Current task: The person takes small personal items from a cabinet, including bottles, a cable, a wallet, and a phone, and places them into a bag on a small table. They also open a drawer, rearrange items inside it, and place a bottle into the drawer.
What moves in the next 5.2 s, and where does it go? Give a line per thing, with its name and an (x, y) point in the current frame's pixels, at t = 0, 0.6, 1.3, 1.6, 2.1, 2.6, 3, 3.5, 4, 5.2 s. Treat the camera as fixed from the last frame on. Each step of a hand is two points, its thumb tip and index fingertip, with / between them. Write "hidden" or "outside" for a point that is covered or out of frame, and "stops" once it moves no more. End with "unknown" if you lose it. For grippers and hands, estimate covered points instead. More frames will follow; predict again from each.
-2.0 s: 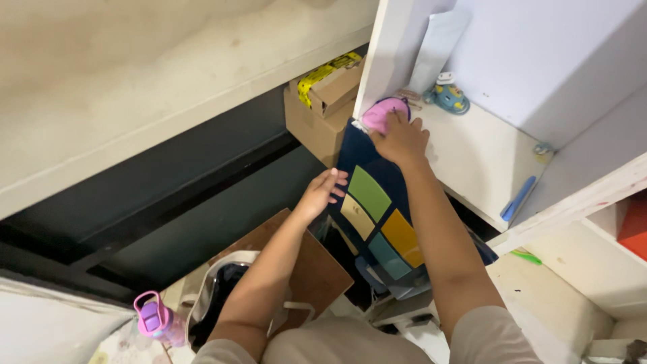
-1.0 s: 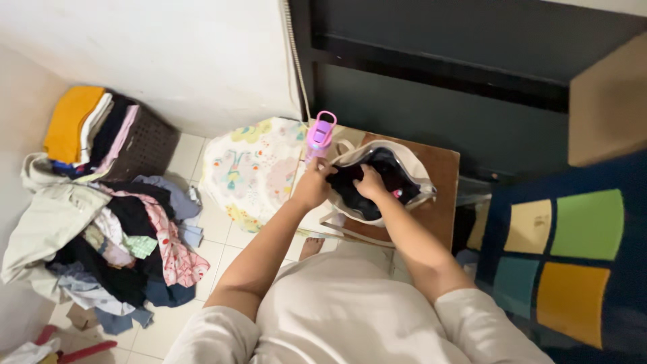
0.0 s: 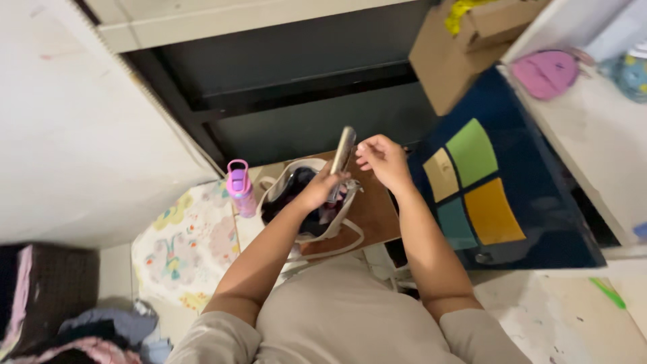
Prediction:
phone in cartoon case: (342, 160) (470, 136) (546, 62) stops
maroon wallet: hidden hidden hidden hidden hidden hidden hidden (304, 200) (344, 168) (614, 137)
left hand: (343, 174)/(345, 161) (462, 126)/(470, 129) (543, 89)/(518, 45) (542, 90)/(516, 43) (387, 140)/(380, 123) (272, 210)/(274, 202) (271, 220)/(271, 206) (287, 208)/(283, 197) (314, 151)/(335, 158) (567, 138)/(581, 106)
right hand: (359, 146)/(360, 145) (501, 133)/(521, 111) (587, 40)/(608, 45) (576, 46)/(599, 52) (458, 122)/(463, 114) (316, 204)/(312, 194) (320, 211)/(317, 197) (320, 193)/(314, 194) (351, 186)/(363, 160) (587, 182)/(605, 179)

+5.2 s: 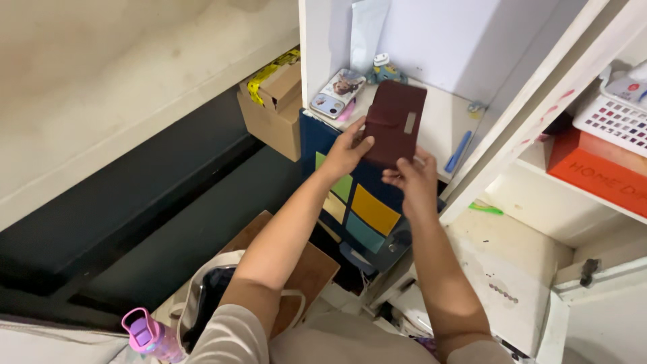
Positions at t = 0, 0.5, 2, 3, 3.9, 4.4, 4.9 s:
maroon wallet: (393, 123) (385, 123) (373, 114) stops
small green perfume bottle: hidden hidden hidden hidden (238, 277) (311, 250) (506, 243)
cream tote bag: (210, 301) (210, 301) (225, 305) (238, 310) (232, 309) (232, 296) (232, 296)
left hand: (375, 135)/(370, 112) (363, 125)/(363, 118) (233, 264)/(232, 255) (245, 351)/(240, 339) (244, 306)/(218, 282) (296, 245)/(307, 251) (440, 249)/(455, 261)
right hand: (404, 157)/(414, 148) (389, 142)/(401, 138) (259, 276)/(255, 273) (251, 309)/(228, 313) (248, 260)/(241, 260) (322, 245)/(324, 240) (508, 244)/(529, 229)

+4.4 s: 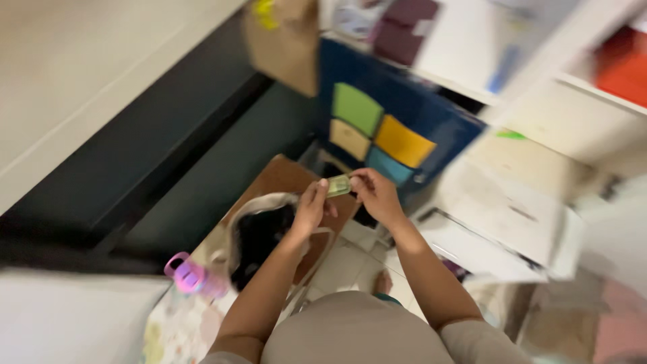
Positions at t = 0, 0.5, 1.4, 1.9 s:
small green perfume bottle: (339, 186) (542, 165) outside outside
orange box drawer: (624, 69) (624, 69) outside outside
left hand: (323, 182)/(332, 188) (472, 175)/(484, 187) (609, 114)/(619, 90) (639, 102)/outside
right hand: (351, 180)/(352, 175) (545, 165)/(568, 148) outside outside

